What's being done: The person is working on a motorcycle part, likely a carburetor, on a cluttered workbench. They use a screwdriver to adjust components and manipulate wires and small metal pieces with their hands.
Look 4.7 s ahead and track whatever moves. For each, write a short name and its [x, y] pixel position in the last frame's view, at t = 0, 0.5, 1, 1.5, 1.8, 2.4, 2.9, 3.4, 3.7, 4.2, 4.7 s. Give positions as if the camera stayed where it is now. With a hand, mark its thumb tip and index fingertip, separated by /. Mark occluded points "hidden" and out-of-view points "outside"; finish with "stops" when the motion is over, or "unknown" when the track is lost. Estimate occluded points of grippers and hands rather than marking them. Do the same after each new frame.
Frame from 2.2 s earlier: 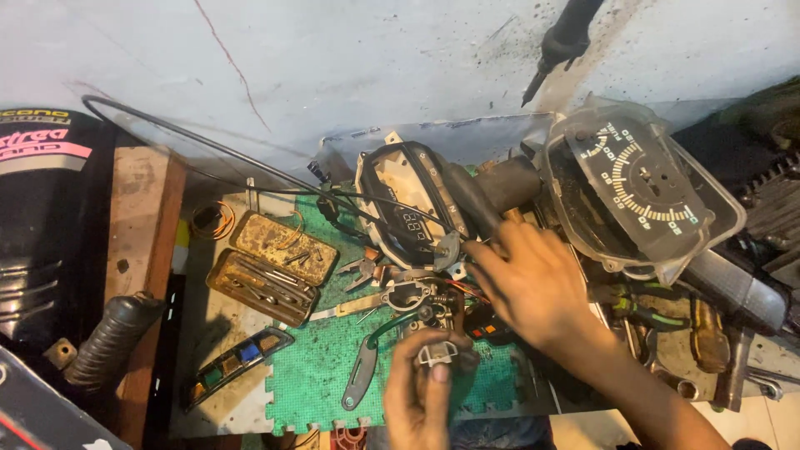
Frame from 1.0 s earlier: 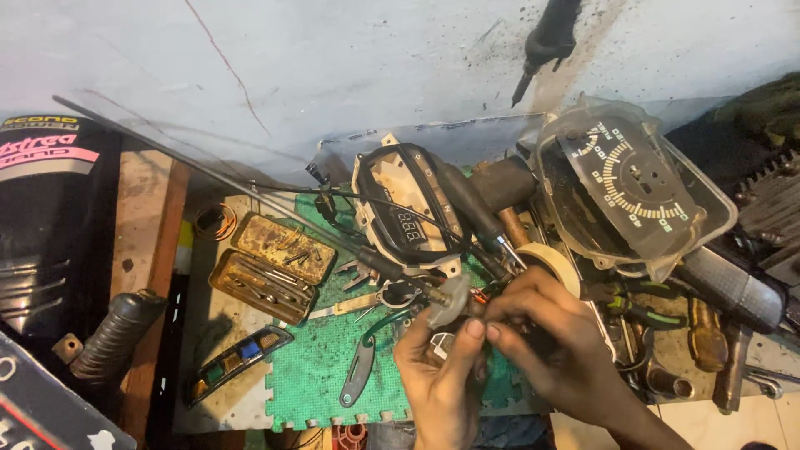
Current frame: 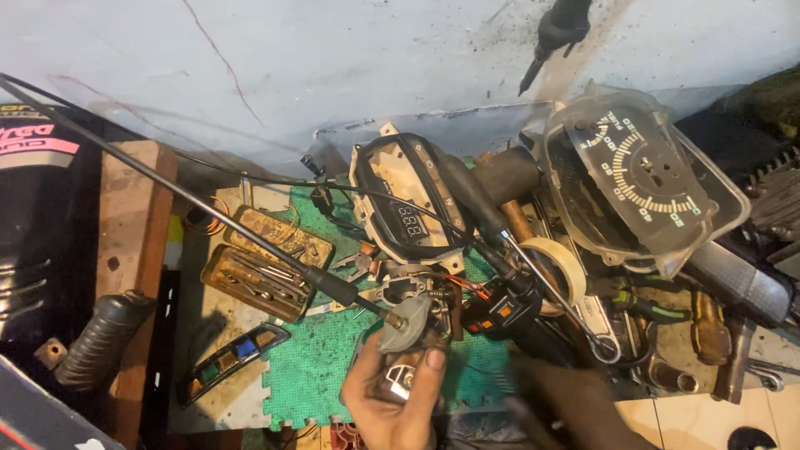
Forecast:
black throttle cable with grey carburetor cap: [331, 285] [332, 277] [350, 266] [356, 277] stops
metal throttle slide with needle: [399, 380] [400, 374] [402, 356] [393, 366] [395, 367] [393, 371] [394, 371] [394, 373] [393, 373] [394, 376] [403, 377]
metal coil spring: [490, 379] [505, 382] [479, 339] [490, 340] [492, 339] [489, 337] [496, 334] [497, 332] [495, 335] [497, 332] [484, 344]
left hand: [435, 354]/[411, 320] [439, 349]/[418, 316] [422, 332]/[421, 301] [414, 330]/[379, 304] [414, 331]/[381, 292] [410, 333]/[383, 296] [413, 332]/[385, 295] [410, 336]/[374, 298] [409, 336]/[376, 300] [410, 340]/[397, 309] [416, 337]/[415, 322]
right hand: [514, 405]/[508, 369] [521, 402]/[516, 372] [492, 357]/[493, 324] [496, 355]/[500, 321] [492, 353]/[501, 317] [501, 351]/[505, 314] [503, 349]/[509, 312] [503, 344]/[511, 309] [500, 343]/[506, 309] [498, 340]/[503, 304] [476, 355]/[480, 321]

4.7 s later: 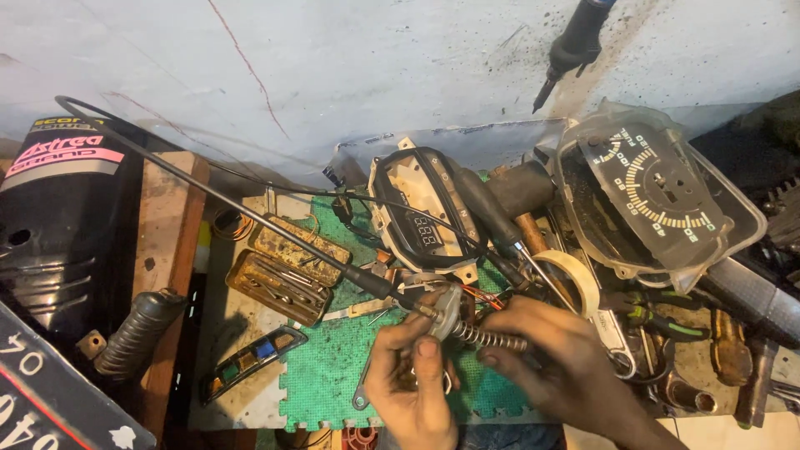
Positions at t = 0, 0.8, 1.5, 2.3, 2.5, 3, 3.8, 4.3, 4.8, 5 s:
black throttle cable with grey carburetor cap: [369, 281] [342, 298] [332, 330] [375, 258] [337, 309] [373, 285] [376, 285] [362, 294] [374, 274] [382, 286]
metal throttle slide with needle: [414, 376] [420, 373] [450, 379] [446, 402] [445, 409] [450, 394] [449, 395] [449, 396] [427, 386] [429, 375]
metal coil spring: [491, 339] [477, 345] [467, 352] [470, 319] [456, 352] hidden hidden [463, 339] [470, 327] [469, 333]
left hand: [428, 338]/[427, 324] [444, 345]/[412, 334] [476, 352]/[417, 302] [499, 361]/[492, 333] [492, 375]/[495, 346] [487, 371]/[477, 353] [474, 356]/[481, 344] [486, 363]/[489, 348] [481, 373]/[486, 349] [473, 368]/[482, 344]
right hand: [486, 358]/[491, 325] [486, 365]/[501, 337] [490, 362]/[506, 358] [507, 345]/[524, 352] [506, 372]/[517, 365] [504, 360]/[526, 370] [510, 366]/[529, 361] [512, 355]/[521, 357] [505, 371]/[519, 368] [503, 390]/[517, 386]

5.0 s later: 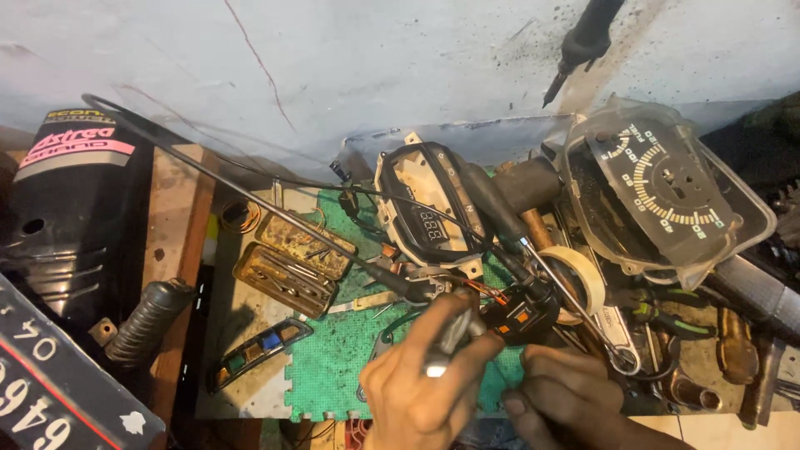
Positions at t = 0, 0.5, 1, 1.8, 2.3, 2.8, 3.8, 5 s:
black throttle cable with grey carburetor cap: [390, 279] [393, 288] [385, 276] [367, 287] [350, 299] [350, 303] [340, 312] [338, 293]
metal throttle slide with needle: [435, 368] [448, 366] [460, 365] [503, 365] [479, 344] [485, 351] [494, 319] [468, 354]
metal coil spring: [476, 328] hidden hidden hidden hidden [446, 353] hidden hidden
left hand: [479, 362]/[488, 338] [486, 355]/[486, 346] [480, 343]/[482, 335] [460, 331]/[453, 325] [460, 321]/[451, 321] [464, 335]/[454, 332] [442, 374]/[435, 350] [440, 330]/[437, 323]
right hand: [509, 385]/[523, 382] [550, 357]/[552, 349] [527, 322]/[529, 324] [494, 365]/[513, 334] [473, 356]/[475, 326] [474, 358]/[484, 328] [500, 338]/[493, 299] [496, 378]/[483, 351]

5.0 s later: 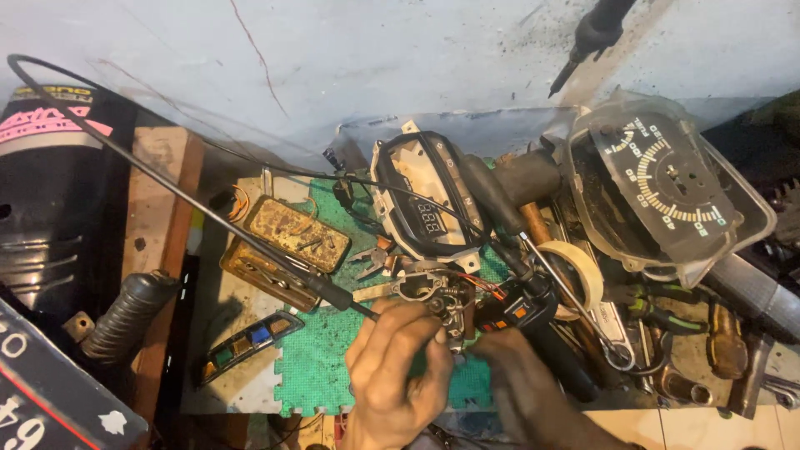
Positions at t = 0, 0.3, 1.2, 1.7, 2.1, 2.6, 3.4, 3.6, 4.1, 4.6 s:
black throttle cable with grey carburetor cap: [330, 292] [334, 321] [345, 317] [352, 311] [353, 307] [359, 307] [374, 292] [376, 293] [348, 279] [364, 283]
small white plastic spring retainer: hidden [517, 327] [507, 321] [510, 314] [498, 303] [474, 336] [497, 333] [495, 333] [517, 311] hidden
left hand: [437, 330]/[435, 323] [445, 353]/[442, 343] [453, 361]/[451, 349] [454, 359]/[452, 345] [452, 358]/[451, 344] [463, 349]/[460, 338] [491, 353]/[481, 325] [491, 352]/[477, 328] [494, 364]/[473, 319] [489, 315]/[498, 295]
right hand: [489, 374]/[477, 346] [513, 332]/[514, 306] [519, 324]/[512, 305] [517, 313]/[514, 298] [513, 298]/[506, 293] [487, 347]/[487, 332] [505, 331]/[517, 328] [497, 330]/[517, 329] [522, 317]/[536, 318] [509, 313]/[516, 309]

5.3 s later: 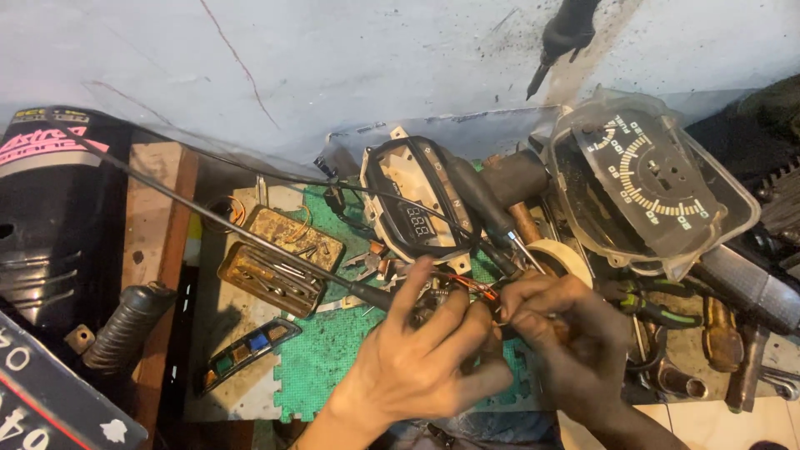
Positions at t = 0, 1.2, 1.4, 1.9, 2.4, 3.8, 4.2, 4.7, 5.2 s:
black throttle cable with grey carburetor cap: [371, 295] [365, 279] [359, 292] [334, 291] [338, 304] [325, 312] [328, 308] [342, 298] [339, 298]
metal throttle slide with needle: hidden hidden hidden hidden hidden [490, 347] [478, 340] [484, 317] [492, 328]
left hand: [484, 350]/[475, 359] [473, 327]/[469, 312] [470, 324]/[463, 322] [458, 321]/[441, 338] [444, 337]/[434, 346] [447, 357]/[418, 372] [443, 356]/[422, 367] [449, 351]/[434, 360] [451, 350]/[434, 359]
right hand: [516, 316]/[525, 314] [508, 310]/[514, 309] [504, 318]/[511, 314] [505, 380]/[498, 349] [478, 405]/[467, 362] [522, 365]/[525, 349] [502, 363]/[490, 352] [493, 335]/[505, 315] [502, 359]/[510, 327]

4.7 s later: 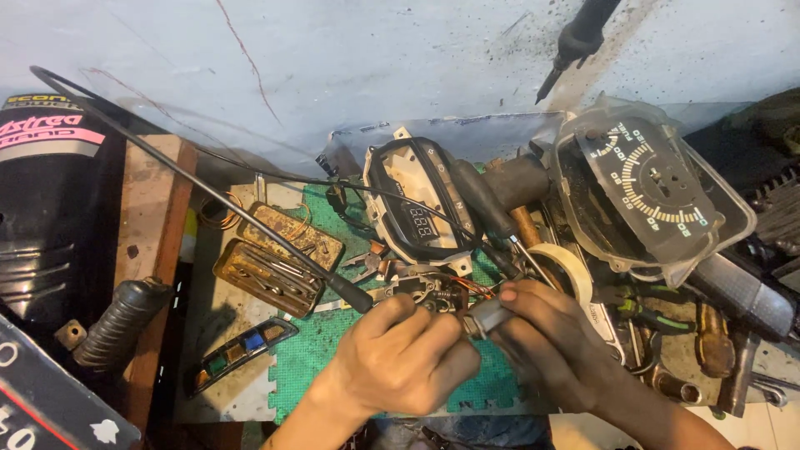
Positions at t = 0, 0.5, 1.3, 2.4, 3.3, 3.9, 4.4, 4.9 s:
black throttle cable with grey carburetor cap: [349, 292] [346, 292] [352, 286] [357, 275] [341, 274] [336, 286] [333, 318] [334, 286]
metal throttle slide with needle: [489, 316] [497, 327] [485, 319] [489, 311] [495, 298] [497, 301] [504, 309] [490, 302]
metal coil spring: hidden hidden hidden hidden hidden hidden [425, 335] [441, 326]
left hand: [455, 348]/[441, 357] [457, 347]/[441, 355] [457, 342]/[451, 341] [462, 331]/[452, 325] [468, 315]/[461, 287] [452, 318]/[460, 297] [455, 326]/[461, 308] [467, 326]/[459, 303]
right hand: [496, 334]/[510, 314] [505, 358]/[517, 326] [505, 333]/[504, 307] [521, 325]/[508, 294] [525, 316]/[518, 281] [516, 320]/[512, 275] [509, 324]/[505, 271] [521, 319]/[510, 283]

